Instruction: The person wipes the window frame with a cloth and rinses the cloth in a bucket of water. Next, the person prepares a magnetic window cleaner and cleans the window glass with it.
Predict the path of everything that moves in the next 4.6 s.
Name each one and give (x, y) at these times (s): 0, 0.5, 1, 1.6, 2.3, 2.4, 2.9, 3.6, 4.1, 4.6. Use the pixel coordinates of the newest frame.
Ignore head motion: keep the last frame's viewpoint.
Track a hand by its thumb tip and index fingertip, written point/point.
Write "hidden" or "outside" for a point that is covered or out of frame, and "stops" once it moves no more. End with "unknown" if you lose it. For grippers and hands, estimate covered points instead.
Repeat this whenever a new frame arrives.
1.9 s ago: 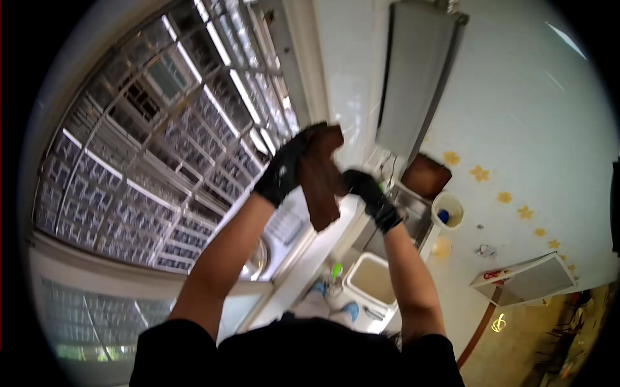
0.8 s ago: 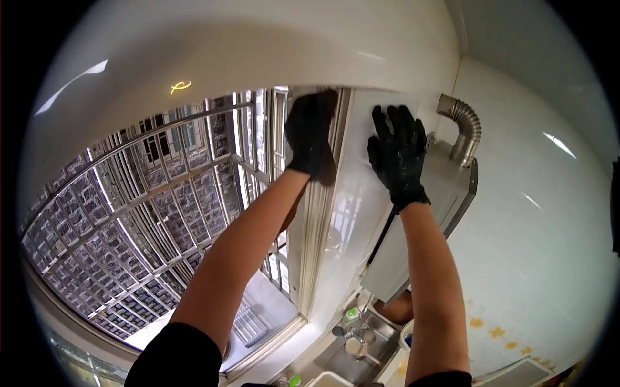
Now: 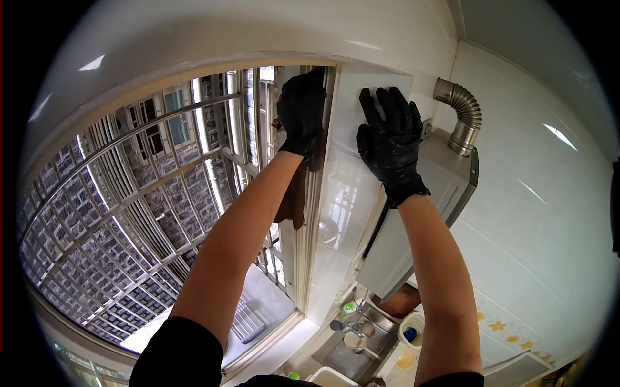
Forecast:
brown cloth: (295, 189) (294, 191) (311, 180) (316, 99) (292, 220) (285, 243) (304, 299) (287, 316) (286, 317) (300, 316)
left hand: (316, 81)/(314, 82) (323, 82)/(318, 82) (326, 65)/(325, 66) (312, 116)/(316, 102) (314, 137)/(317, 126) (304, 166)/(309, 153) (301, 268)/(299, 260) (301, 313)/(300, 308) (303, 318)/(300, 313) (301, 308)/(301, 312)

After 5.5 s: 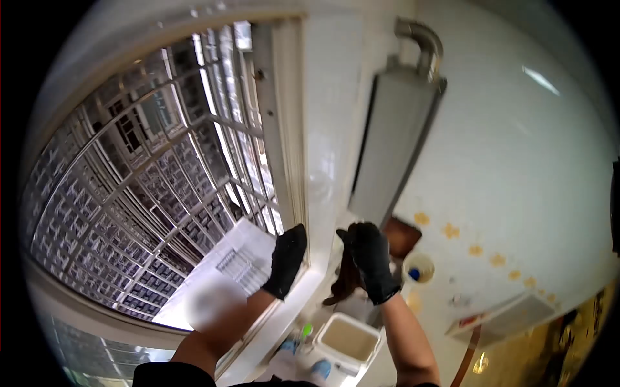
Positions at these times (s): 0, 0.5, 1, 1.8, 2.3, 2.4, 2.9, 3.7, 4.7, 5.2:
brown cloth: (346, 276) (308, 168) (288, 97) (285, 97) (286, 110) (288, 109) (290, 103) (290, 100) (309, 99) (297, 130)
left hand: (307, 240)/(307, 236) (305, 111)/(311, 116) (286, 31)/(289, 35) (286, 29)/(286, 27) (295, 29)/(294, 33) (294, 29)/(293, 33) (296, 27)/(296, 23) (298, 32)/(299, 24) (298, 18)/(296, 19) (304, 66)/(298, 66)
right hand: (340, 235)/(349, 238) (358, 71)/(360, 65) (329, 54)/(323, 36) stops

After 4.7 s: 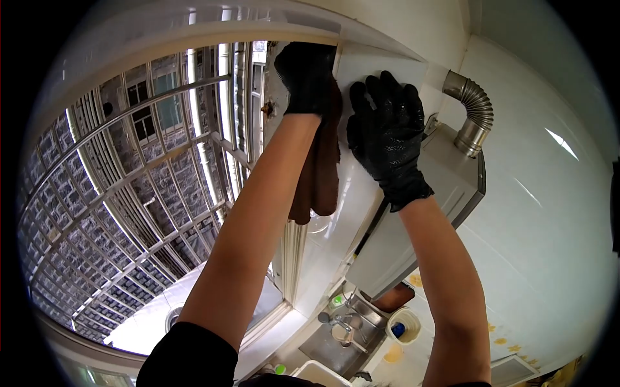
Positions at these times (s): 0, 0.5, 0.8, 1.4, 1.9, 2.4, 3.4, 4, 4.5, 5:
brown cloth: (322, 169) (300, 202) (291, 255) (289, 288) (289, 308) (287, 313) (290, 312) (305, 362) (318, 383) (260, 255)
left hand: (327, 47)/(324, 48) (323, 118)/(316, 114) (299, 205)/(295, 213) (292, 273)/(288, 278) (290, 296)/(289, 298) (289, 301)/(290, 302) (289, 300)/(292, 306) (279, 313)/(293, 319) (307, 347)/(304, 326) (282, 122)/(297, 118)
right hand: (359, 119)/(356, 86) (350, 159)/(352, 124) (295, 334)/(294, 321) outside outside outside outside (331, 372)/(328, 367) (319, 337)/(322, 339) (358, 144)/(368, 115)

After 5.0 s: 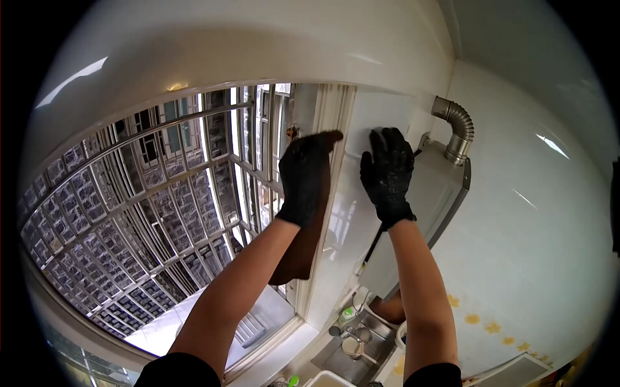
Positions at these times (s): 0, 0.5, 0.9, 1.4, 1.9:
brown cloth: (308, 232) (324, 192) (338, 187) (337, 186) (344, 184)
left hand: (326, 140)/(335, 138) (346, 101)/(345, 106) (347, 91)/(343, 95) (341, 104)/(338, 105) (345, 82)/(342, 84)
right hand: (373, 156)/(379, 136) (365, 156)/(367, 132) (364, 158)/(363, 134) stops

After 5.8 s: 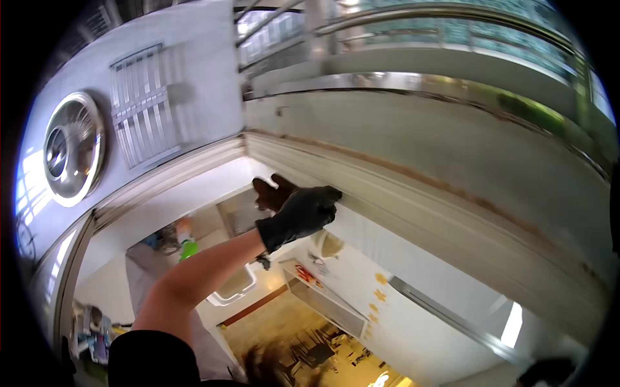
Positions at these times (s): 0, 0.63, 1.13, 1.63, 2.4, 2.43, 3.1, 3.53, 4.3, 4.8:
brown cloth: hidden (501, 324) (564, 332) hidden outside outside (252, 343) outside outside hidden

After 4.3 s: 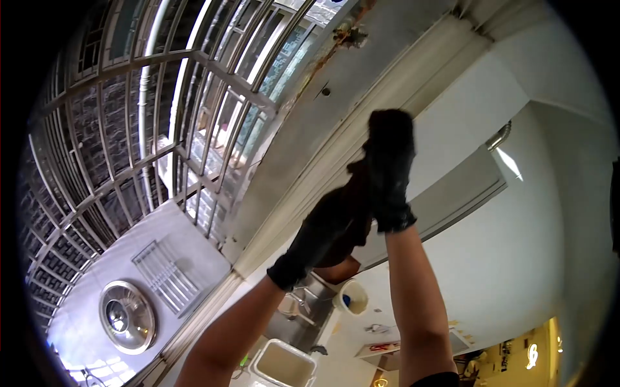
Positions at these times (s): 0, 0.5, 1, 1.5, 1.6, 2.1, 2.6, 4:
brown cloth: (356, 203) (372, 129) (356, 126) (358, 118) (370, 109) (397, 99) (287, 243) (226, 293)
left hand: (349, 215)/(348, 197) (368, 115)/(373, 115) (353, 126)/(358, 118) (347, 119)/(353, 106) (355, 107)/(362, 92) (391, 100)/(398, 115) (288, 263)/(287, 252) (224, 293)/(227, 297)
right hand: (375, 127)/(378, 129) (408, 51)/(409, 55) (400, 53)/(405, 56) (397, 61)/(399, 58) (410, 46)/(407, 47) (414, 31)/(422, 33) (293, 186)/(300, 168) (232, 276)/(234, 267)

